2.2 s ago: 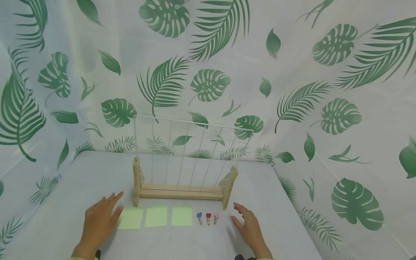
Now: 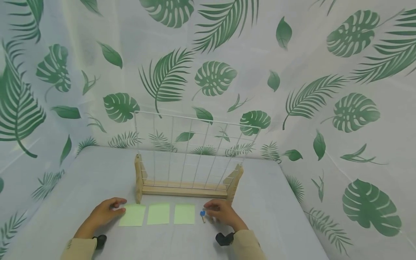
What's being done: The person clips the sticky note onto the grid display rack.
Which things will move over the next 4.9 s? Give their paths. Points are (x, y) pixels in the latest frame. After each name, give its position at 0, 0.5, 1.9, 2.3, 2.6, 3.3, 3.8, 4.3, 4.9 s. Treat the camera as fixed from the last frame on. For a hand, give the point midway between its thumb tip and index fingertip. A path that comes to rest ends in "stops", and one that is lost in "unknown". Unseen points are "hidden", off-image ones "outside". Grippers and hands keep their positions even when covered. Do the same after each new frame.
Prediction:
light green sticky note: (133, 215) (132, 215) (130, 214) (133, 209) (134, 204) (140, 194) (141, 190) (142, 187) (143, 186)
blue heart clothespin: (203, 215) (202, 215) (207, 206) (207, 201) (207, 197) (207, 193) (204, 190) (204, 185) (203, 182)
left hand: (134, 204) (133, 206) (130, 203) (132, 197) (133, 193) (138, 183) (138, 179) (139, 176) (140, 174)
right hand: (212, 210) (210, 213) (213, 204) (213, 199) (214, 196) (214, 190) (211, 188) (211, 184) (210, 181)

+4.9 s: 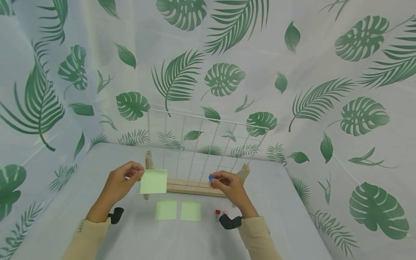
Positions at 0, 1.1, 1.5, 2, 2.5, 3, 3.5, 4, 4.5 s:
light green sticky note: (154, 181) (158, 174) (160, 171) (163, 167) (164, 165) (164, 165) (165, 162) (166, 157) (165, 152)
blue heart clothespin: (211, 180) (207, 174) (205, 171) (203, 169) (200, 165) (197, 162) (195, 158) (192, 154) (188, 149)
left hand: (151, 170) (155, 162) (157, 160) (159, 154) (160, 152) (162, 150) (163, 148) (163, 143) (163, 139)
right hand: (217, 179) (214, 173) (212, 169) (211, 167) (207, 163) (205, 160) (203, 156) (200, 153) (197, 148)

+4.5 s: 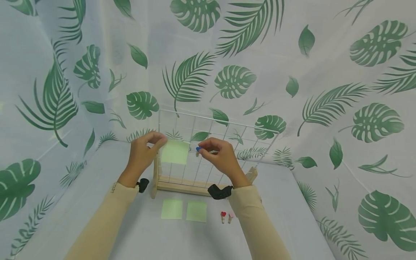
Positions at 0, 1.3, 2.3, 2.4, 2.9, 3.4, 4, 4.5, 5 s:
light green sticky note: (175, 152) (180, 143) (182, 140) stops
blue heart clothespin: (198, 150) (193, 137) (185, 128) (185, 127) (184, 125) stops
left hand: (173, 139) (178, 130) (180, 127) (180, 127) (180, 126) (178, 128) (179, 137) (180, 144) (179, 152)
right hand: (206, 149) (202, 135) (195, 125) (194, 125) (195, 123) (201, 127) (202, 136) (207, 144) (211, 151)

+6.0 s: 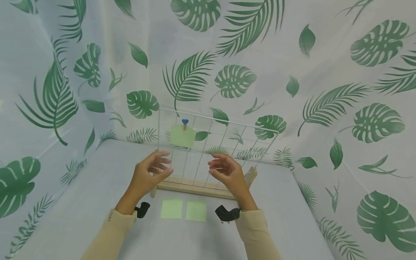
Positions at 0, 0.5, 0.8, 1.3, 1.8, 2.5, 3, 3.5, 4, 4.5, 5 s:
left hand: (178, 162) (180, 168) (181, 171) (181, 174) (181, 178) (181, 182) (181, 186) (180, 189) (179, 192) (178, 192) (176, 194)
right hand: (218, 163) (223, 169) (224, 172) (226, 174) (226, 177) (229, 183) (229, 186) (229, 190) (230, 195) (231, 198) (231, 203)

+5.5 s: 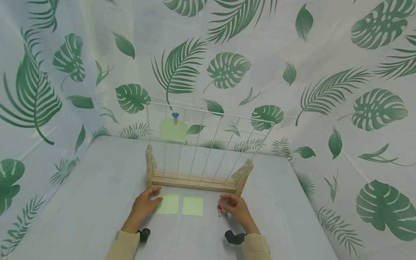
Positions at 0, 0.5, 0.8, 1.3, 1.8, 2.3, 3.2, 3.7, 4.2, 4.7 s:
light green sticky note: (168, 204) (168, 204) (168, 204) (168, 205) (167, 204) (169, 199) (174, 193) (177, 188) (180, 185) (183, 182)
red heart clothespin: (220, 209) (220, 209) (219, 209) (220, 209) (223, 205) (225, 200) (225, 191) (225, 185) (226, 180) (225, 176)
left hand: (168, 193) (169, 195) (168, 196) (168, 197) (166, 194) (168, 190) (172, 183) (175, 177) (179, 173) (182, 169)
right hand: (228, 202) (226, 206) (227, 206) (227, 208) (230, 204) (231, 200) (230, 191) (231, 185) (231, 180) (232, 175)

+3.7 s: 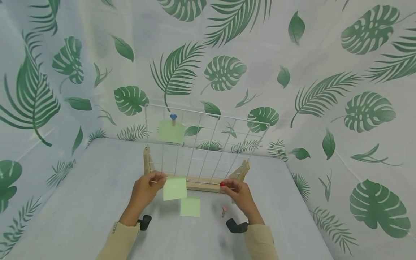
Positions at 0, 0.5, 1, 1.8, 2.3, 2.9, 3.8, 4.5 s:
light green sticky note: (175, 188) (177, 185) (181, 182) (184, 176) (187, 172) (189, 169) (194, 161) (196, 156)
red heart clothespin: (222, 186) (223, 180) (222, 176) (223, 172) (224, 169) (223, 164) (223, 155) (221, 151)
left hand: (173, 177) (176, 174) (180, 170) (183, 164) (186, 160) (189, 156) (194, 148) (195, 142)
right hand: (228, 185) (228, 180) (229, 176) (230, 172) (231, 168) (230, 163) (230, 155) (229, 150)

